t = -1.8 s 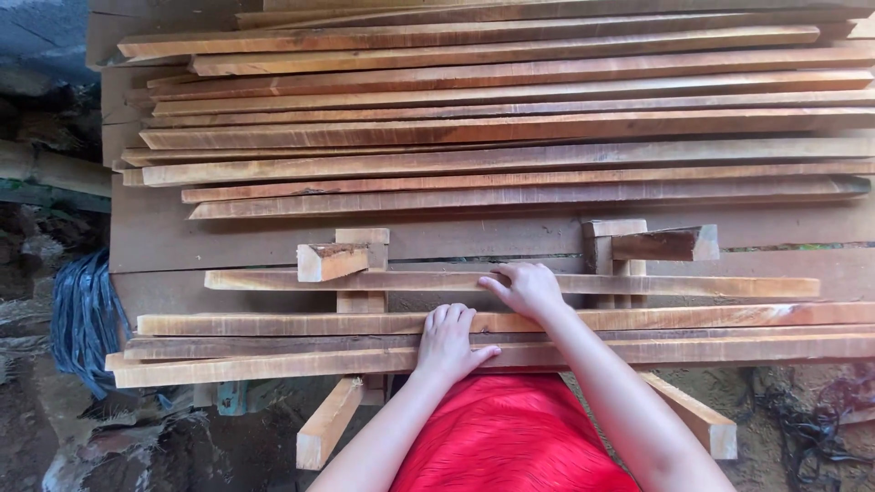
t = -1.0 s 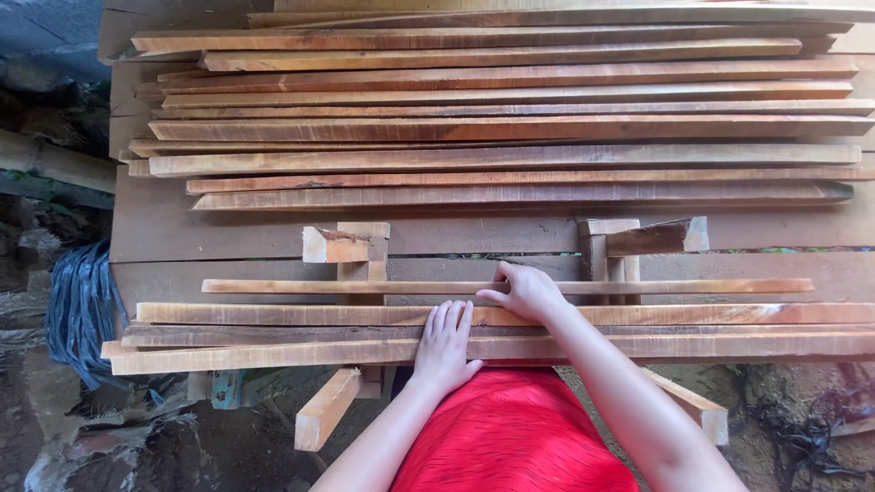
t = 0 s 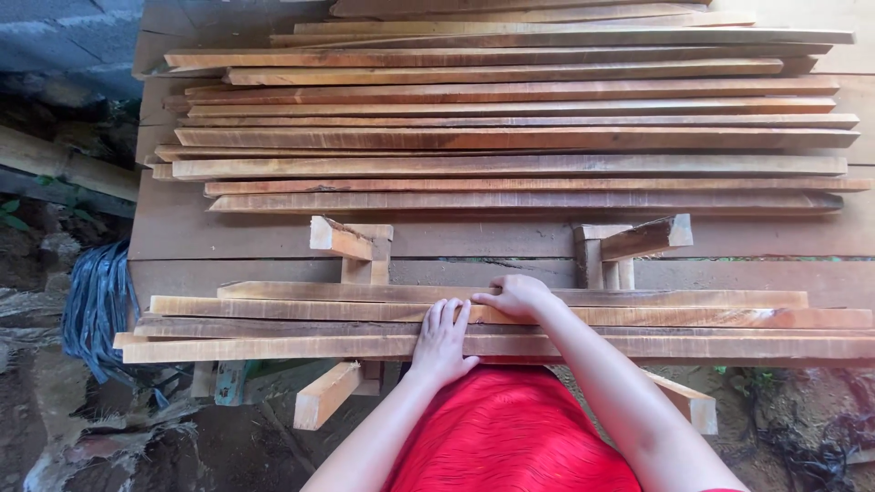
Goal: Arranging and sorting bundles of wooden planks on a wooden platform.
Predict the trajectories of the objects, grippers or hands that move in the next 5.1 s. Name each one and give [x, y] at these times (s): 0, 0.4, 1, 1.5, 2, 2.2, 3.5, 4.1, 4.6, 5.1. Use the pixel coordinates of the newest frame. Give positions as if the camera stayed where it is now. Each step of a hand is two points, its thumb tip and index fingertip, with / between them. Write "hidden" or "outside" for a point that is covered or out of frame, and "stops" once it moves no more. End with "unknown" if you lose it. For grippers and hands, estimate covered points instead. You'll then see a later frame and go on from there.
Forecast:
long pale wooden plank: [499, 346] [499, 346] [496, 333] [500, 287] [496, 285] [496, 283] [499, 297] [496, 296] [497, 296] [504, 296]
left hand: [476, 360]/[464, 301] [477, 360]/[463, 301] [476, 347]/[472, 321] [479, 303]/[465, 275] [480, 315]/[462, 275] [480, 316]/[460, 279] [466, 273]/[448, 292] [465, 274]/[454, 284] [458, 275]/[447, 296] [466, 323]/[447, 279]
right hand: [473, 299]/[495, 290] [484, 291]/[496, 279] [515, 347]/[522, 319] [508, 293]/[519, 277] [503, 295]/[520, 275] [509, 295]/[522, 276] [493, 279]/[524, 295] [495, 278]/[520, 295] [495, 274]/[522, 293] [517, 320]/[533, 280]

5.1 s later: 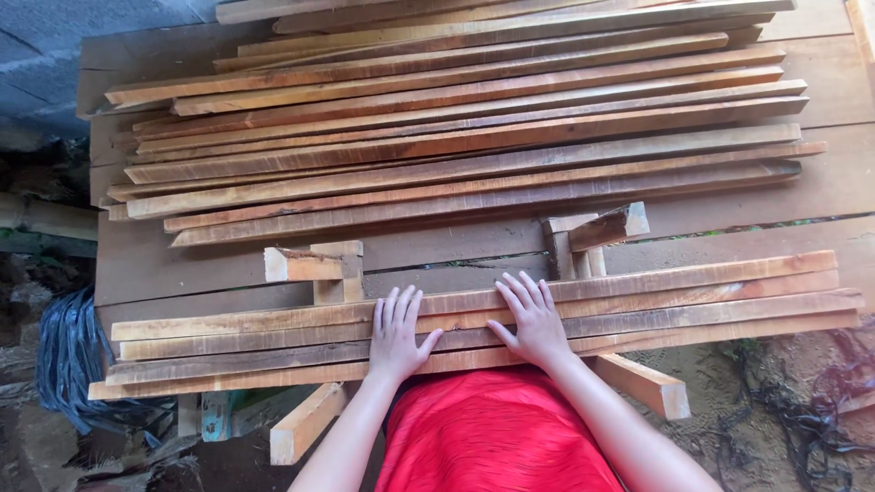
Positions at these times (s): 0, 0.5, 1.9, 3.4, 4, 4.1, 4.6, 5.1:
left hand: [441, 332]/[416, 291] [434, 378]/[416, 316] [440, 323]/[421, 285] [450, 332]/[425, 289] [447, 333]/[418, 294] [443, 328]/[417, 292] [430, 246]/[418, 242] [397, 170]/[381, 139]
right hand: [490, 323]/[501, 282] [493, 340]/[509, 289] [479, 302]/[489, 283] [472, 306]/[479, 292] [462, 285]/[490, 301] [462, 282]/[489, 297] [470, 216]/[480, 201] [496, 159]/[506, 116]

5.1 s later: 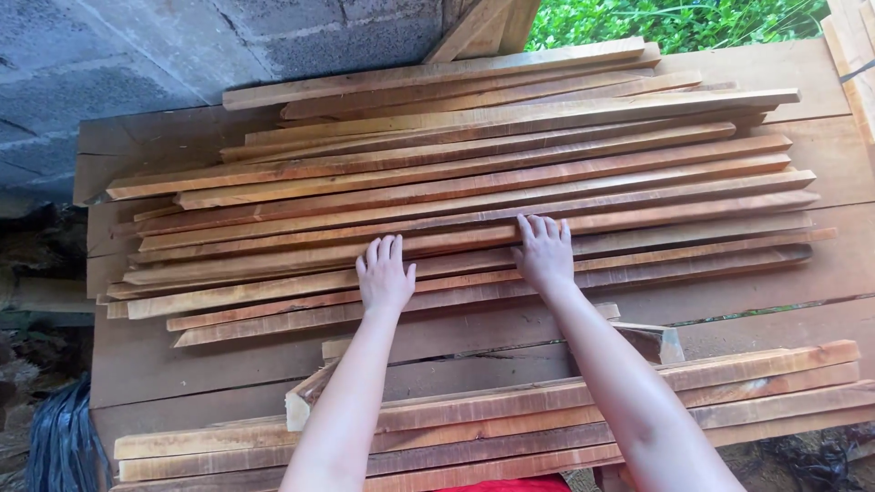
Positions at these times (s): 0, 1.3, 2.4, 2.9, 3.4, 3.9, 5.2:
long reddish-brown wooden plank: [472, 239] outside [491, 473] [498, 473] [498, 479] [501, 479] [508, 470]
left hand: [412, 267]/[396, 236] outside outside/[425, 480] outside/[430, 477] outside/[435, 482] outside/[438, 476] [505, 454]/[476, 439]
right hand: [514, 255]/[523, 213] outside outside/[543, 473] outside/[548, 473] outside/[538, 478] outside/[536, 476] [477, 384]/[510, 379]

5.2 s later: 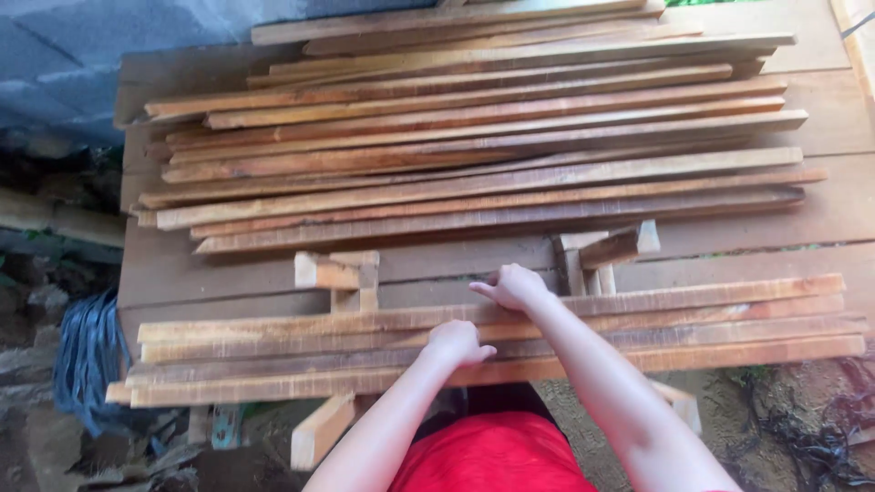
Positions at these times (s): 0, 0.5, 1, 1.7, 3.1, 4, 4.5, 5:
long orange wooden plank with dark knot: [481, 141] [482, 146] [481, 165] [500, 339] [493, 349] [497, 352] [497, 349] [495, 344]
left hand: [492, 350]/[466, 340] [436, 172]/[421, 142] [415, 171]/[417, 156] [438, 364]/[435, 333] [444, 368]/[437, 345] [450, 385]/[439, 342] [454, 386]/[440, 340] [459, 391]/[441, 346]
right hand: [469, 289]/[501, 292] [510, 156]/[527, 120] [521, 173]/[525, 146] [559, 352]/[567, 319] [528, 366]/[539, 342] [532, 365]/[541, 340] [522, 367]/[534, 336] [517, 370]/[529, 338]

